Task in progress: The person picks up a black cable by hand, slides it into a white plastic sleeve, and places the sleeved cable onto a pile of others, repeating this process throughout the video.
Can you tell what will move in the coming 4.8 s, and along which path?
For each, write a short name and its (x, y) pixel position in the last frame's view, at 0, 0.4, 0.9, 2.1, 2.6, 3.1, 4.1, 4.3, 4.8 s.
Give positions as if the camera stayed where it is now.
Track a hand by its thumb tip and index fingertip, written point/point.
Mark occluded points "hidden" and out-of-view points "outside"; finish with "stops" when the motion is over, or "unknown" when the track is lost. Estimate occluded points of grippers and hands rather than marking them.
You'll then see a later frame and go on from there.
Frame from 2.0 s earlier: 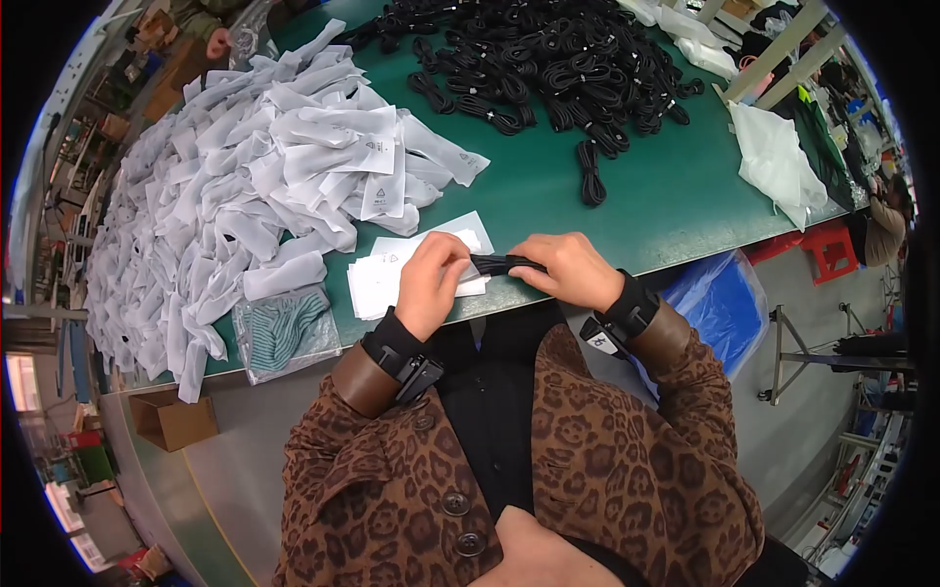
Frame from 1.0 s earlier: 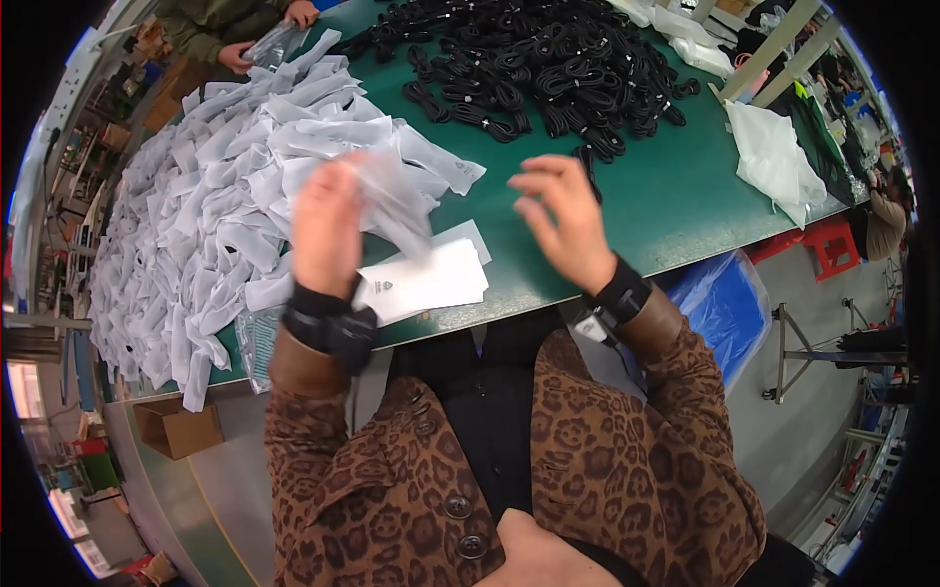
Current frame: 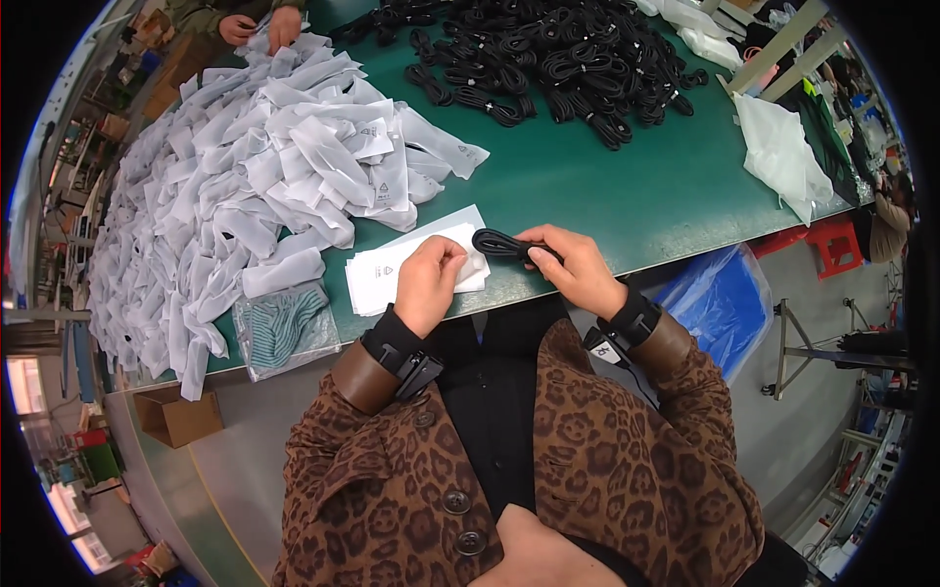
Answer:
coiled black cable: (514, 247) (517, 269) (463, 216) hidden hidden hidden hidden hidden hidden
white plastic sleeve: (419, 269) (428, 257) (449, 241) hidden hidden hidden hidden hidden hidden
pile of white sleeved cables: (247, 191) (247, 191) (247, 191) (232, 183) (225, 189) stops
pile of black cables: (555, 59) (555, 59) (555, 59) (548, 25) (548, 27) (546, 36) (577, 54) stops
coiled black cable: hidden hidden hidden hidden hidden (504, 146) (531, 199) (531, 214) (506, 248)
left hand: (461, 261)/(456, 258) (473, 267)/(473, 263) (436, 206)/(434, 206) (392, 234)/(410, 175) (362, 178)/(375, 131) (317, 318)/(302, 293) (468, 275)/(467, 260) (475, 267)/(471, 256) (459, 258)/(453, 257)
right hand: (532, 252)/(521, 238) (521, 254)/(510, 254) (493, 233)/(486, 211) (450, 106)/(444, 75) (503, 146)/(482, 106) (526, 160)/(492, 135) (531, 215)/(525, 189) (534, 229)/(526, 200) (515, 259)/(500, 230)

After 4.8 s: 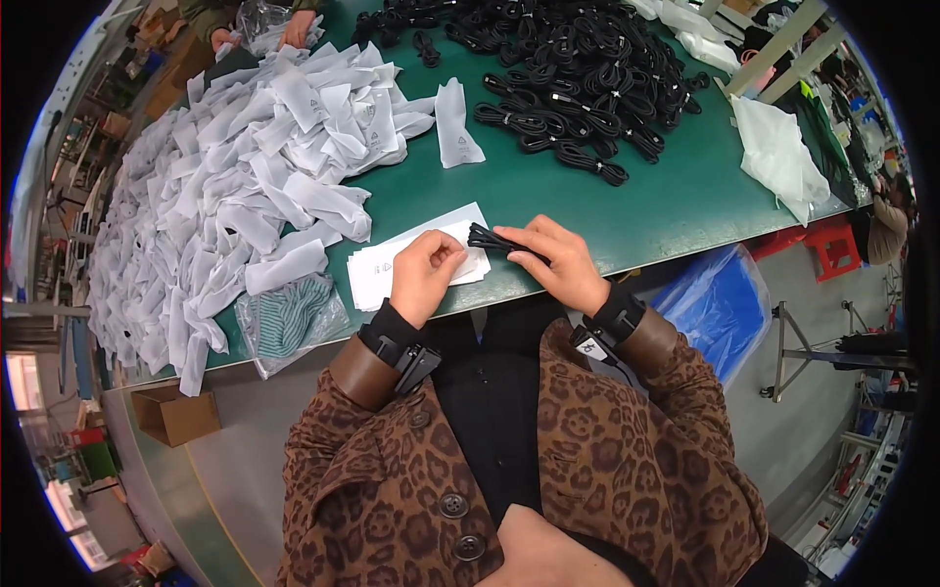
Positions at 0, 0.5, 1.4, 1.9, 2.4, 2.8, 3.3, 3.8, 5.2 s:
coiled black cable: (507, 245) (503, 260) (453, 211) (429, 200) hidden hidden hidden hidden hidden
white plastic sleeve: (416, 266) (435, 245) (432, 243) (425, 198) hidden hidden hidden hidden hidden
coiled black cable: (592, 163) (592, 163) (592, 163) (592, 163) (573, 183) (558, 194) (493, 247) (490, 247) hidden
white plastic sleeve: hidden hidden hidden (425, 261) (425, 261) (421, 252) (414, 267) (428, 247) (376, 166)
coiled black cable: hidden hidden hidden hidden hidden hidden (511, 119) (511, 119) (507, 223)
left hand: (460, 256)/(455, 255) (467, 255)/(467, 251) (434, 202)/(437, 204) (360, 171)/(372, 162) (456, 271)/(454, 261) (457, 258)/(451, 255) (450, 256)/(444, 253) (458, 248)/(458, 244) (464, 262)/(459, 259)
right hand: (516, 256)/(501, 228) (505, 256)/(494, 237) (480, 227)/(460, 202) (488, 192)/(481, 169) (576, 199)/(575, 180) (566, 220)/(562, 191) (516, 260)/(495, 234) (501, 254)/(489, 236) (535, 227)/(532, 220)

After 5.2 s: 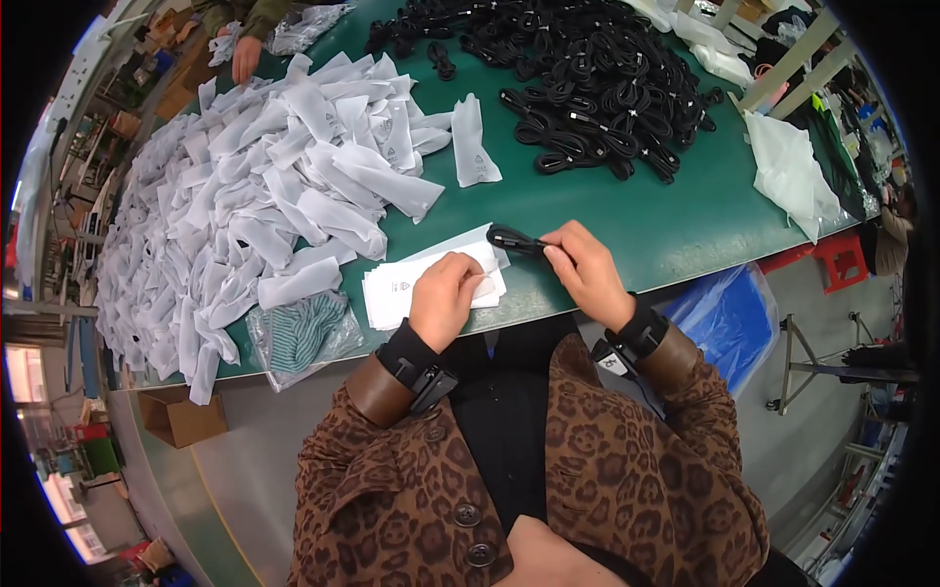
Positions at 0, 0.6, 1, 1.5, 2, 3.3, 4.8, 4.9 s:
coiled black cable: (523, 244) (519, 268) (515, 269) (525, 286) (510, 257) hidden hidden hidden
white plastic sleeve: (426, 283) (426, 288) (426, 287) (429, 265) (448, 267) (414, 157) stops
coiled black cable: (567, 160) (567, 160) (567, 160) (567, 160) (567, 160) (582, 190) (510, 283) (500, 284)
left hand: (478, 280)/(473, 278) (467, 278)/(465, 275) (464, 278)/(462, 275) (474, 280)/(476, 276) (475, 262)/(470, 258) (483, 287)/(479, 275) stops
right hand: (550, 248)/(548, 241) (541, 275)/(539, 264) (539, 278)/(537, 265) (530, 277)/(527, 284) (511, 267)/(516, 247) (579, 204)/(584, 188) (528, 296)/(510, 274) (527, 296)/(508, 275)

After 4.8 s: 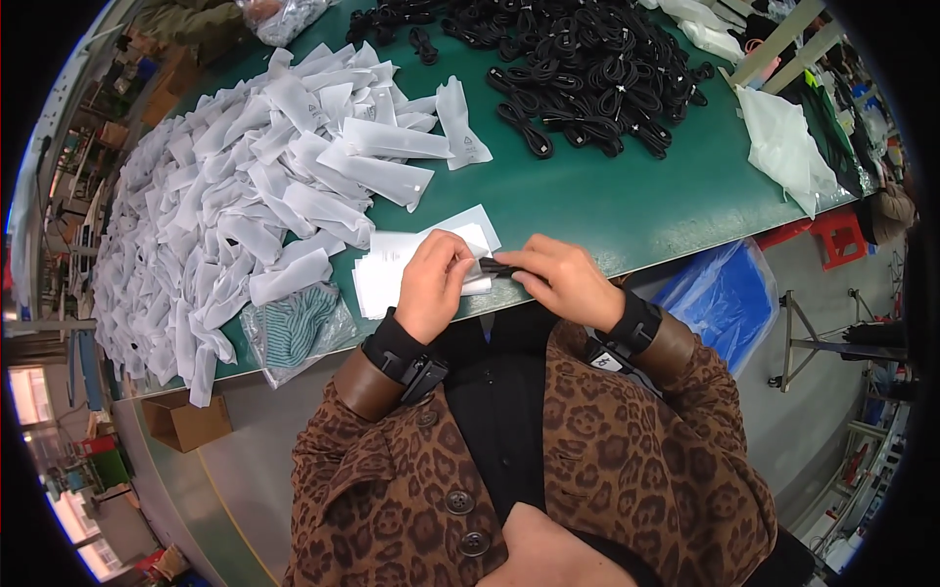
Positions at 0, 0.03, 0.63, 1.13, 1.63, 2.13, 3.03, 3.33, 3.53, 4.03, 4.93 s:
coiled black cable: (502, 266) (492, 267) (471, 250) (381, 179) hidden hidden hidden hidden hidden hidden hidden
white plastic sleeve: (423, 260) (426, 258) (453, 255) (372, 172) (326, 139) stops
coiled black cable: (524, 129) (524, 129) (524, 129) (524, 129) (537, 152) (514, 238) (515, 267) (510, 269) (497, 256) (488, 239) (471, 247)
white plastic sleeve: hidden hidden hidden (420, 273) (420, 273) (421, 271) (419, 262) (426, 252) (424, 254) (438, 251) (449, 253)
left hand: (465, 261)/(462, 258) (466, 262)/(463, 258) (461, 238)/(453, 235) (319, 147)/(328, 138) (478, 274)/(473, 265) (466, 259)/(462, 256) (471, 265)/(470, 261) (467, 265)/(466, 260) (464, 263)/(463, 256) (445, 240)/(441, 236) (458, 241)/(452, 237)
right hand: (522, 278)/(502, 256) (520, 278)/(500, 257) (494, 266)/(487, 241) (484, 207)/(475, 167) (547, 171)/(549, 154) (536, 250)/(530, 228) (520, 257)/(515, 269) (518, 262)/(508, 267) (512, 267)/(499, 248) (513, 255)/(486, 252) (494, 262)/(489, 240)

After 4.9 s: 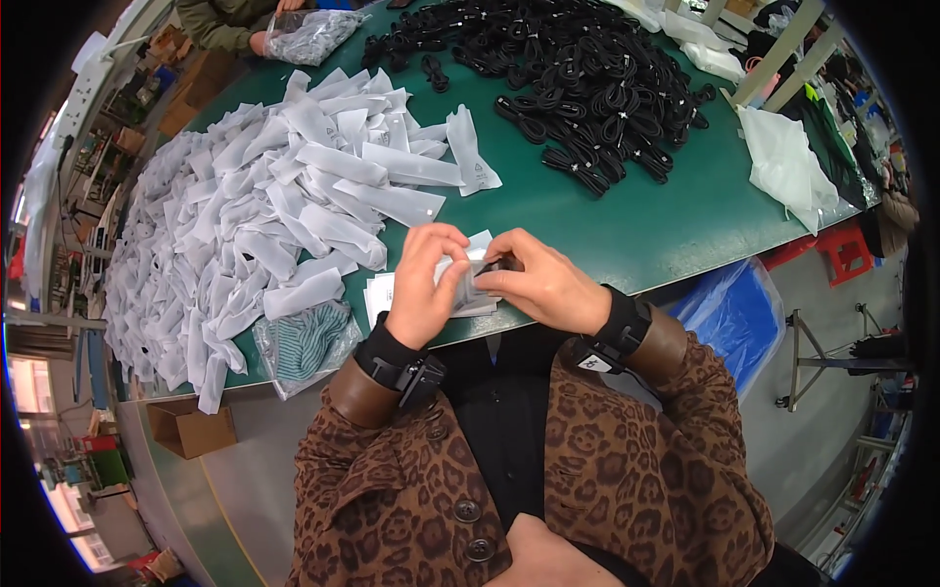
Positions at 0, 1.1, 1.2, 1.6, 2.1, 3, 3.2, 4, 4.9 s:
white plastic sleeve: (457, 276) (371, 146) (371, 146) (371, 146) (371, 146) (371, 146) hidden hidden hidden
coiled black cable: (576, 170) (552, 204) (552, 214) (548, 215) (523, 262) (495, 266) (456, 274) hidden hidden
white plastic sleeve: hidden (432, 292) (432, 292) (432, 292) (430, 292) (454, 271) (449, 276) hidden hidden
coiled black cable: hidden hidden hidden hidden hidden hidden hidden (563, 178) (520, 218)
left hand: (465, 264)/(459, 261) (328, 333)/(321, 328) (327, 333)/(320, 328) (443, 298)/(439, 282) (474, 282)/(467, 278) (471, 265)/(469, 262) (457, 263)/(452, 260) (499, 290)/(491, 278) (473, 283)/(468, 278)
right hand: (499, 285)/(494, 264) (569, 220)/(547, 197) (565, 224)/(541, 204) (565, 224)/(549, 201) (533, 275)/(527, 248) (525, 273)/(505, 256) (511, 271)/(490, 256) (587, 194)/(587, 181) (533, 223)/(524, 205)

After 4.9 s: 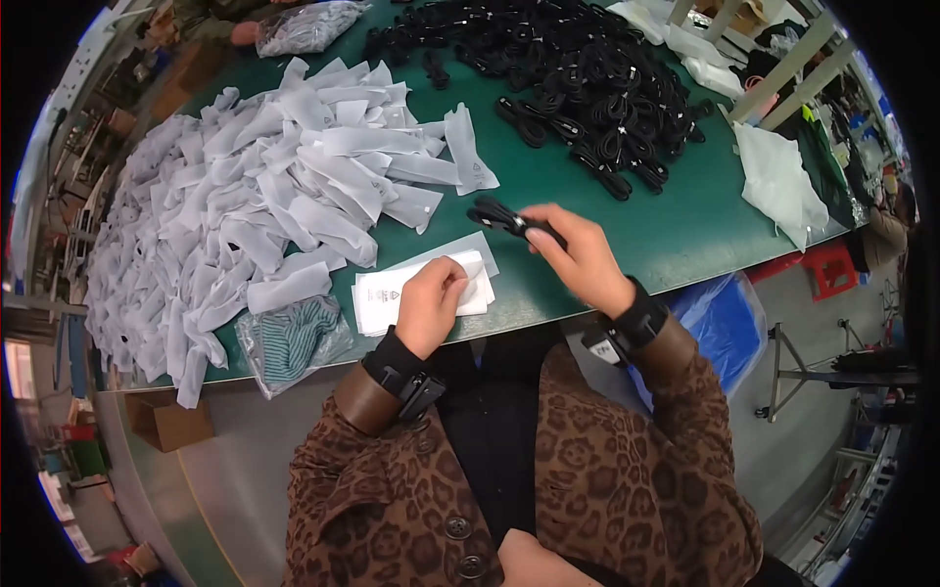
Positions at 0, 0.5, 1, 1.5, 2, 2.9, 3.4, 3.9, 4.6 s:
coiled black cable: (515, 225) (512, 273) (514, 286) (487, 293) (356, 176) hidden hidden hidden hidden
white plastic sleeve: (419, 291) (417, 296) (417, 294) (452, 291) (351, 172) (340, 172) stops
coiled black cable: (601, 170) (601, 170) (601, 170) (601, 170) (601, 166) (512, 272) (321, 156) (518, 232) (517, 261)
left hand: (463, 288)/(458, 283) (462, 291)/(459, 287) (458, 284)/(453, 281) (471, 286)/(468, 279) (324, 166)/(323, 152) (461, 287)/(457, 285) (477, 293)/(472, 288) (463, 294)/(461, 290) (458, 291)/(456, 288)
right hand: (528, 231)/(519, 212) (533, 285)/(523, 262) (526, 287)/(509, 276) (513, 289)/(507, 270) (599, 183)/(605, 166) (534, 288)/(516, 257) (362, 172)/(322, 148) (518, 250)/(512, 221) (520, 277)/(518, 261)

